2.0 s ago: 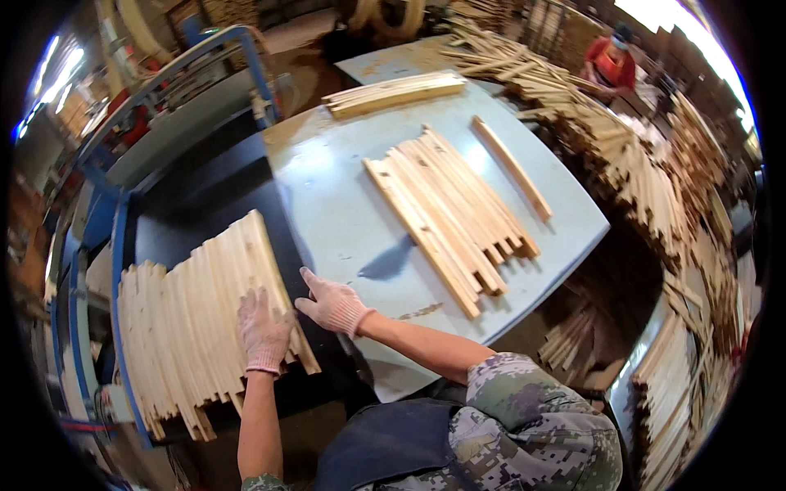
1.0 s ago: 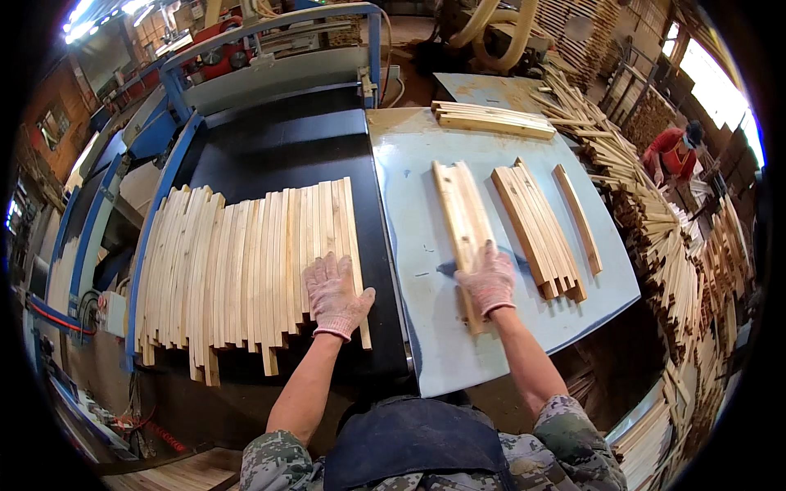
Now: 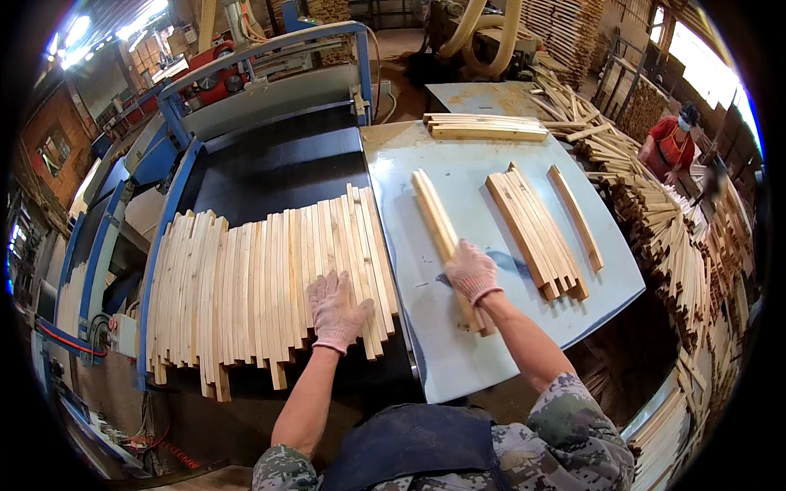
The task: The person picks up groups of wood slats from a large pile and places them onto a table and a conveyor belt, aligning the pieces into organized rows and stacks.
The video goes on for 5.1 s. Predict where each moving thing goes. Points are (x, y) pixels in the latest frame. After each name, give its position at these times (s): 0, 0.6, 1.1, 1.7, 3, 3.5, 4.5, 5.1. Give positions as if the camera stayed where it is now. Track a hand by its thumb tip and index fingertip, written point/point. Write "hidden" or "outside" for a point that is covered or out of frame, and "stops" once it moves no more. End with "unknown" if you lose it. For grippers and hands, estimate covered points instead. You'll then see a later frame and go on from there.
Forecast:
small bunch of wood slats: (450, 245) (460, 254) (460, 254) (460, 254) (460, 254) (460, 254) (484, 257) (484, 262)
single pale wood slat: hidden (378, 262) (383, 264) (353, 223) (444, 273) (435, 280) (461, 260) (443, 260)
left hand: (368, 301)/(340, 272) (162, 337)/(140, 335) (274, 344)/(259, 322) (378, 304)/(360, 280) (130, 346)/(110, 337) (136, 325)/(123, 319) (479, 308)/(452, 284) (458, 300)/(439, 282)
right hand: (454, 261)/(462, 252) (414, 261)/(423, 241) (361, 186)/(367, 179) (339, 142)/(347, 126) (436, 276)/(454, 265) (430, 283)/(447, 269) (466, 254)/(474, 259) (462, 266)/(471, 251)

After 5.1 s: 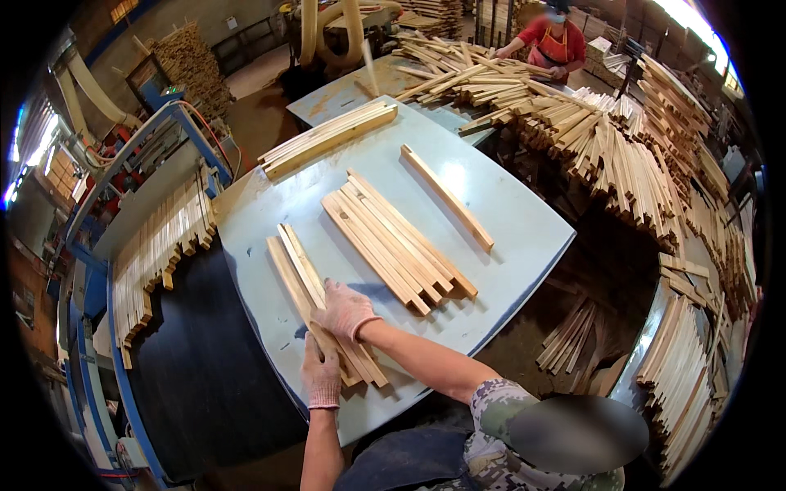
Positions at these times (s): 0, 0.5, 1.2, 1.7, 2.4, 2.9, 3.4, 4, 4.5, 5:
small bunch of wood slats: (329, 304) (386, 303) (444, 195) (510, 266) outside hidden hidden hidden hidden hidden
single pale wood slat: (307, 307) (328, 299) (359, 261) hidden hidden hidden hidden hidden hidden hidden
single tan wood slat: (448, 196) (448, 196) (454, 192) (509, 267) outside hidden hidden hidden hidden hidden
left hand: (329, 344)/(310, 330) (352, 342)/(325, 315) (394, 301)/(365, 280) (372, 286)/(354, 270) (499, 395)/(510, 377) (511, 450)/(515, 438) (509, 456)/(509, 450) (488, 452)/(485, 452) (480, 460)/(481, 454) (390, 446)/(403, 424)
right hand: (320, 309)/(333, 285) (400, 319)/(408, 287) (450, 201)/(457, 183) (498, 287)/(508, 259) outside unknown

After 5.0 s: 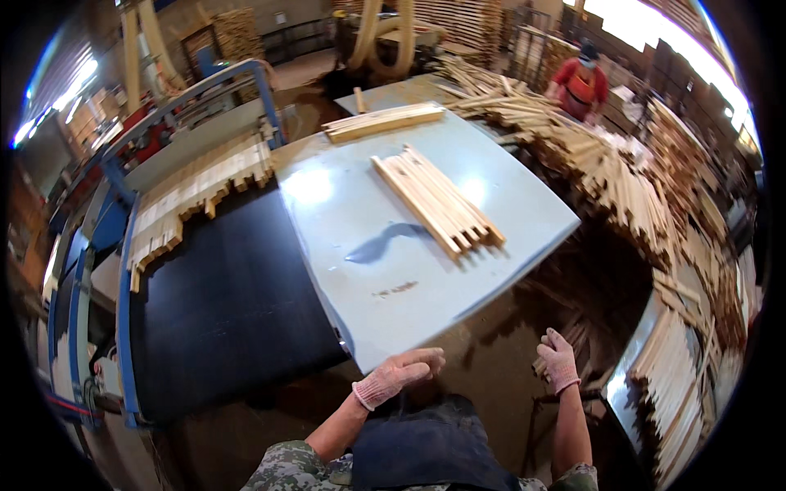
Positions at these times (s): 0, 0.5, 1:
wide bunch of wood slats: (436, 201) (428, 200) (387, 219)
left hand: (426, 367)/(436, 353) (370, 308)/(355, 290) (352, 271)/(333, 256)
right hand: (541, 347)/(548, 331) (475, 202)/(486, 197) (403, 214)/(409, 214)

